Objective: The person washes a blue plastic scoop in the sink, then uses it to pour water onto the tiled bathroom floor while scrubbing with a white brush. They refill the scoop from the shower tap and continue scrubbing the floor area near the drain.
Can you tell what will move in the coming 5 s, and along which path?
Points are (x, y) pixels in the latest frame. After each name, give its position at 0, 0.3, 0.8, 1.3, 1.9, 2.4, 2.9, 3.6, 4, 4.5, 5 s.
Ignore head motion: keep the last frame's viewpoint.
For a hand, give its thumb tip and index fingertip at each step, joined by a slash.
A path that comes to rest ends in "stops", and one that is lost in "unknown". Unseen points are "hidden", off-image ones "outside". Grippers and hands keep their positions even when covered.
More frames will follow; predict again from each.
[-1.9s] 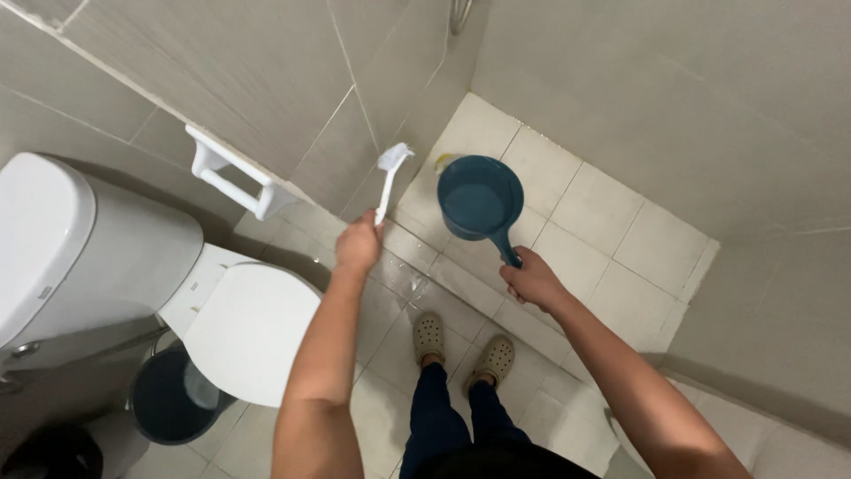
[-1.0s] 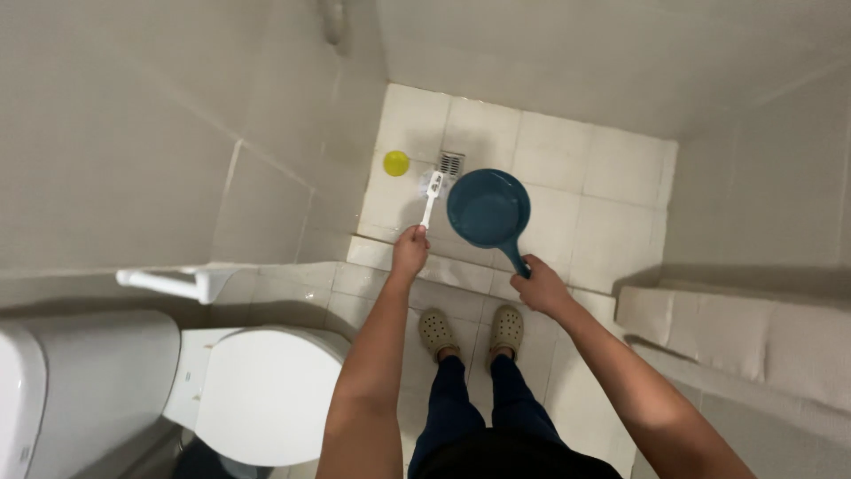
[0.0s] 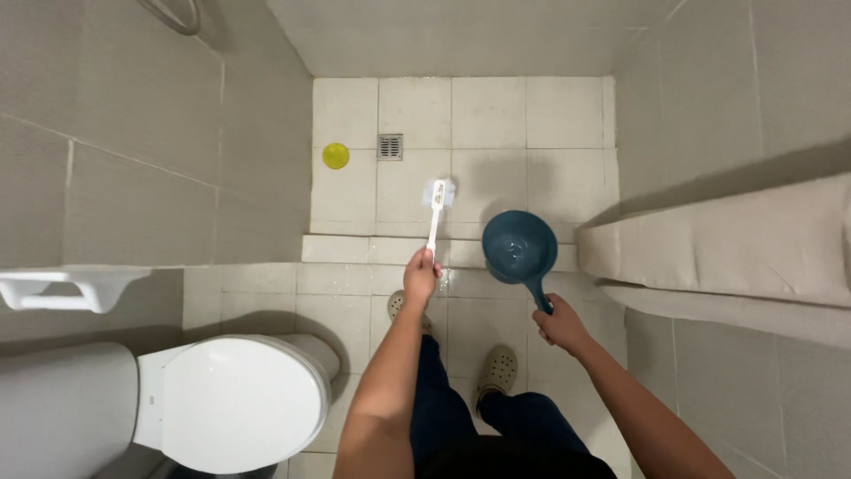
blue plastic scoop: (519, 249) (546, 273) (587, 299) (640, 233) (664, 234) (638, 113) (650, 15) outside outside outside outside
white scrub brush: (435, 218) (475, 241) (493, 256) (551, 224) (523, 182) (510, 131) (474, 73) (501, 5) outside (529, 21) (492, 23)
left hand: (426, 251)/(429, 249) (459, 273)/(464, 270) (477, 284)/(483, 285) (530, 254)/(533, 255) (508, 219)/(514, 219) (493, 158)/(497, 161) (462, 103)/(466, 108) (496, 38)/(503, 44) outside/(530, 8) (519, 50)/(525, 58) (489, 53)/(498, 60)
right hand: (537, 315)/(537, 306) (565, 340)/(562, 331) (588, 365)/(585, 358) (621, 275)/(618, 282) (655, 279)/(652, 287) (632, 158)/(634, 175) (648, 65)/(645, 71) (643, 22)/(641, 22) outside outside outside

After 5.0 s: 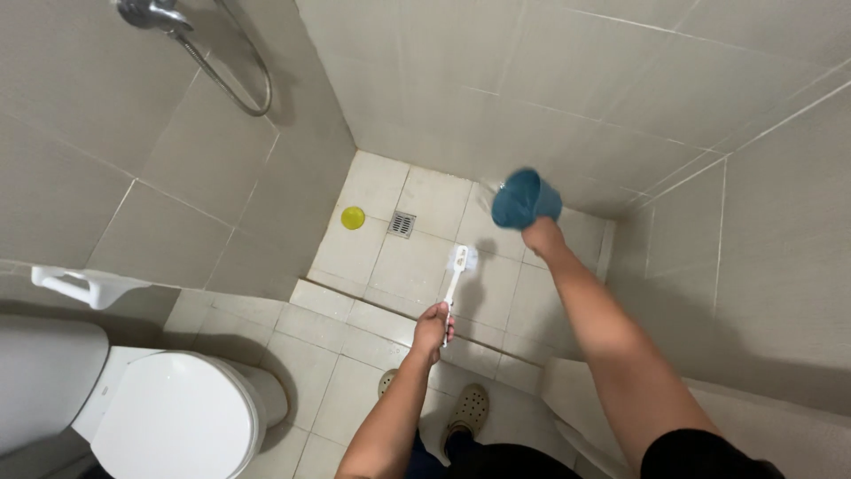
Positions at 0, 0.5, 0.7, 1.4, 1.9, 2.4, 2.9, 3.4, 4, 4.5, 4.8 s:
blue plastic scoop: (525, 201) (479, 170) (464, 198) (458, 226) (400, 204) (339, 212) (331, 216) (289, 181) (260, 153) (324, 216) (332, 249)
white scrub brush: (453, 281) (419, 248) (414, 251) (395, 271) (359, 267) (299, 272) (275, 286) (265, 272) (270, 279) (262, 273) (250, 273)
left hand: (444, 305)/(452, 308) (410, 277)/(418, 276) (403, 281)/(413, 280) (385, 298)/(396, 298) (353, 294)/(364, 293) (297, 296)/(310, 292) (277, 306)/(288, 303) (266, 289)/(276, 287) (271, 299)/(283, 295) (262, 293)/(274, 288) (251, 291)/(264, 285)
right hand: (526, 235)/(529, 235) (487, 205)/(497, 195) (472, 234)/(485, 220) (469, 260)/(476, 248) (408, 233)/(417, 223) (365, 227)/(370, 216) (352, 236)/(358, 226) (316, 212)/(317, 202) (295, 205)/(292, 178) (355, 249)/(352, 250) (366, 281)/(361, 279)

